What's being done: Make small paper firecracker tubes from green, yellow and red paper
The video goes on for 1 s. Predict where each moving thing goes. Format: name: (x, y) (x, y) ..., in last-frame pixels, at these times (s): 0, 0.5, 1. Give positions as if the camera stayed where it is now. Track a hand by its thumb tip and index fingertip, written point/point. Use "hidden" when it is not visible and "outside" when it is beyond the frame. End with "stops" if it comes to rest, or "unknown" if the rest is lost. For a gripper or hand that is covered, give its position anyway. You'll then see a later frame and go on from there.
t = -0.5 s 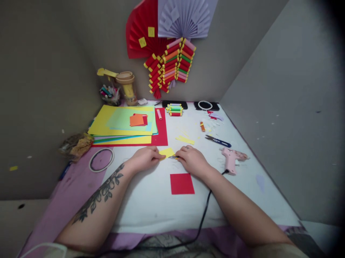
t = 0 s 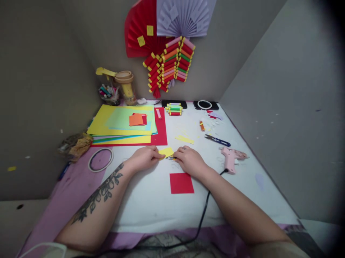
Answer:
yellow craft knife: (175, 158) (169, 161) (169, 168)

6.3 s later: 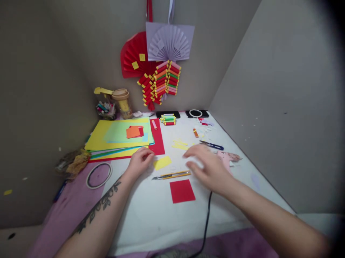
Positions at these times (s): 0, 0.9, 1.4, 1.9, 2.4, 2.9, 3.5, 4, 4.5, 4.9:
yellow craft knife: (172, 176) (152, 142) (159, 140) (151, 135) stops
left hand: (153, 154)/(155, 156) (161, 167)/(158, 163) (160, 168)/(160, 165) (160, 167)/(160, 165) (161, 166)/(159, 168) (160, 167)/(159, 169) stops
right hand: (188, 165)/(182, 160) (158, 144)/(157, 144) (164, 143)/(162, 141) (162, 158)/(161, 161) (172, 170)/(167, 167) (172, 169)/(166, 167) (172, 169)/(167, 168) (172, 169)/(167, 169) (173, 167)/(169, 167) (171, 163)/(168, 165)

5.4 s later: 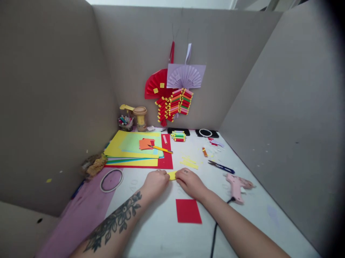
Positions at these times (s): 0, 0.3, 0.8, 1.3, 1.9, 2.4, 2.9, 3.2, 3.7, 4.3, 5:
left hand: (165, 180)/(165, 182) (165, 180)/(165, 182) (166, 179)/(166, 182) (167, 176)/(168, 180) (165, 175)/(165, 179) (165, 175)/(165, 178) (163, 176)/(163, 174) (166, 177)/(170, 177) (162, 180)/(164, 184) (165, 176)/(165, 177) (164, 175)/(164, 179)
right hand: (178, 179)/(176, 180) (177, 177)/(175, 180) (177, 176)/(175, 178) (177, 176)/(177, 179) (180, 173)/(180, 177) (180, 173)/(180, 176) (179, 175)/(172, 174) (177, 180)/(174, 181) (185, 177)/(180, 180) (181, 176)/(180, 177) (180, 173)/(180, 176)

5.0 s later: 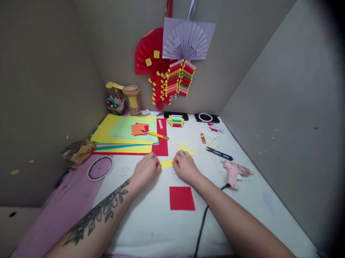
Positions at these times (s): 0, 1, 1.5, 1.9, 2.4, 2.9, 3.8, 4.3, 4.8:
yellow craft knife: (156, 135) (156, 135) (156, 135) (156, 135) (156, 135) (152, 134) (185, 160) (186, 166) (185, 166)
left hand: (157, 164)/(157, 167) (157, 169)/(159, 173) (154, 171)/(156, 175) (158, 170)/(161, 170) (152, 169)/(154, 171) (145, 159)/(149, 155) (158, 161)/(162, 160) (164, 167)/(170, 169) (169, 169)/(172, 167)
right hand: (175, 161)/(174, 163) (167, 170)/(162, 170) (179, 165)/(173, 167) (172, 173)/(162, 168) (180, 170)/(173, 171) (156, 138)/(154, 133) (189, 164)/(185, 160) (190, 165)/(184, 164) (186, 167)/(182, 167)

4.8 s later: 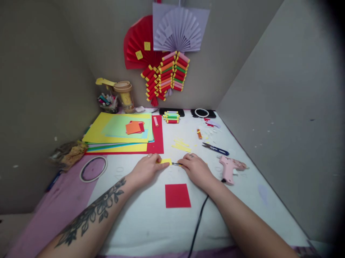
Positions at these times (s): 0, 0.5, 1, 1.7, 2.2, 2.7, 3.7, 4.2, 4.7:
yellow craft knife: (181, 164) (181, 166) (177, 162) (177, 163) (177, 163) (175, 164) (168, 168) (164, 172) (145, 138)
small yellow paper piece: (165, 162) (166, 163) (163, 162) (163, 161) (162, 161) (163, 161) (164, 162) (162, 163) (158, 164)
left hand: (164, 167)/(168, 165) (160, 166)/(167, 163) (154, 163)/(157, 161) (161, 167)/(162, 166) (160, 167)/(163, 166) (160, 167)/(164, 166) (155, 166)/(164, 166) (149, 166)/(163, 165) (156, 168)/(154, 165)
right hand: (182, 165)/(177, 165) (182, 166)/(177, 166) (178, 161)/(173, 161) (179, 162)/(174, 161) (178, 163)/(174, 162) (177, 165)/(173, 164) (170, 169)/(166, 168) (168, 170)/(162, 169) (143, 138)/(140, 137)

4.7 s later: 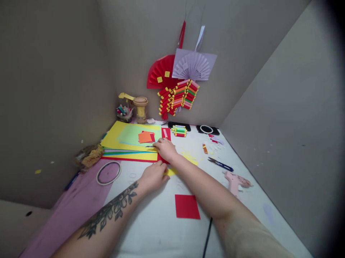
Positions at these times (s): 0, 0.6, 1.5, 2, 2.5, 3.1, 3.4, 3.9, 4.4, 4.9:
left hand: (168, 177)/(166, 173) (166, 174)/(165, 176) (168, 175)/(165, 176) (165, 170)/(165, 173) (164, 169)/(165, 172) (164, 168)/(163, 171) (164, 169)/(163, 172) (164, 168)/(163, 172) (162, 169)/(162, 171) (166, 170)/(170, 172)
right hand: (157, 147)/(153, 146) (179, 175)/(178, 176) (185, 179)/(176, 178) (183, 177)/(176, 176) (176, 170)/(175, 171) (179, 167)/(177, 170) (180, 168)/(179, 171) (179, 167)/(178, 169) (180, 167)/(178, 168) (175, 172)/(173, 175)

